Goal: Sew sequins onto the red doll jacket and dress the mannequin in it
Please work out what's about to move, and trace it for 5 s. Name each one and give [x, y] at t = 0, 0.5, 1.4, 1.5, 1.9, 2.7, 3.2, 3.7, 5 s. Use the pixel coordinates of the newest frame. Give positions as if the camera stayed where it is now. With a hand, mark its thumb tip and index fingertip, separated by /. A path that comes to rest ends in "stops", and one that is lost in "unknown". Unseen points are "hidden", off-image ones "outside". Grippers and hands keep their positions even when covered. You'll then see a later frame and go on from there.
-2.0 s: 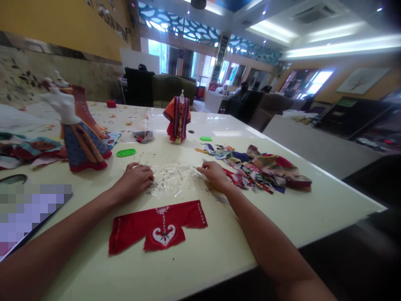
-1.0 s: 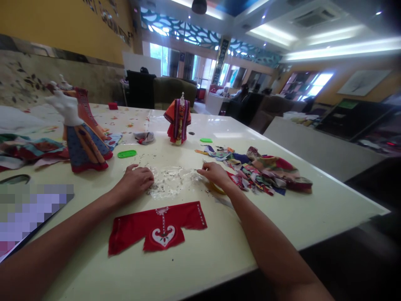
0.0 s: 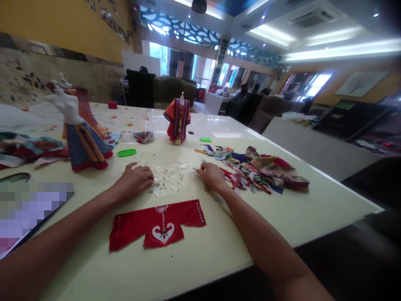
small metal tweezers: [197, 170] [199, 164] [181, 172] [180, 176] [175, 179] [162, 195] [159, 200] stops
left hand: [152, 180]/[153, 182] [153, 178]/[156, 178] [161, 170]/[162, 171] [165, 171]/[167, 173] [168, 178]/[167, 177] [148, 196]/[150, 192] [150, 201]/[148, 198] [151, 204]/[150, 199] [149, 200]/[146, 194]
right hand: [198, 170]/[201, 173] [200, 164]/[203, 169] [181, 173]/[187, 177] [178, 177]/[183, 180] [175, 183]/[181, 183] [163, 201]/[169, 200] [161, 205]/[168, 205] [161, 205]/[170, 208] [158, 204]/[165, 210]

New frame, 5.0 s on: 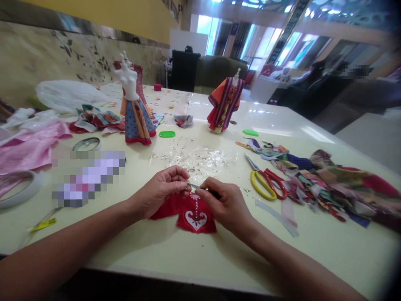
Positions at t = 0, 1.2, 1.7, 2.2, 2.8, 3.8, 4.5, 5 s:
small metal tweezers: [197, 188] [177, 196] [165, 195] [162, 196] [162, 194] [165, 196] [167, 194] [164, 191]
left hand: [190, 185]/[187, 178] [165, 165]/[169, 165] [145, 187]/[147, 183] [145, 189]/[148, 183] [154, 189]/[154, 187] [156, 191]/[154, 188] stops
right hand: [198, 191]/[203, 198] [182, 198]/[189, 204] [174, 196]/[177, 201] [176, 196]/[175, 201] [175, 196]/[174, 200] [169, 197]/[178, 202] [170, 196]/[177, 200] [169, 192]/[176, 196]

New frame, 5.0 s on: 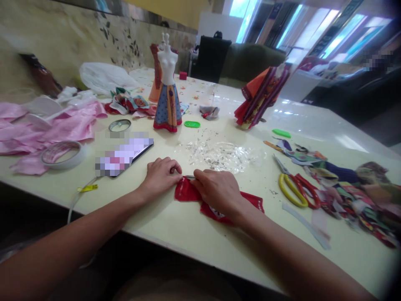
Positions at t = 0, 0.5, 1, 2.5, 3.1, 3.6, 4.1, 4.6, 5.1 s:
small metal tweezers: [190, 177] [187, 178] [187, 178] [199, 186] [199, 177] [193, 178] stops
left hand: [180, 175]/[180, 175] [180, 174]/[180, 175] [179, 175]/[179, 176] [167, 152]/[173, 152] [180, 166]/[181, 158] [185, 174]/[186, 164] [185, 175]/[186, 165] [185, 176]/[183, 168] [186, 176]/[184, 168]
right hand: [195, 179]/[201, 184] [192, 180]/[199, 187] [193, 181]/[200, 189] [203, 188]/[211, 194] [204, 181]/[210, 187] [198, 182]/[205, 189] stops

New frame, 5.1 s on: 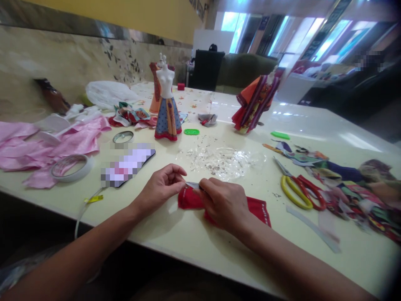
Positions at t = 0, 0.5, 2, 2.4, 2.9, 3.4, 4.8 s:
left hand: [187, 183]/[185, 176] [187, 183]/[187, 175] [187, 182]/[187, 181] [188, 182]/[187, 182] [188, 184]/[187, 183] [188, 184]/[188, 184] [188, 185]/[186, 186]

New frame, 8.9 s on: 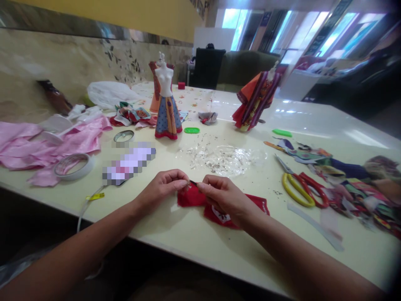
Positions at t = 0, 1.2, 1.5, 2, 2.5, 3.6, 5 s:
left hand: [188, 183]/[188, 185] [189, 186]/[185, 189] [189, 184]/[185, 186] [188, 186]/[185, 188] [188, 181]/[187, 186] [180, 180]/[180, 177] [185, 183]/[184, 180]

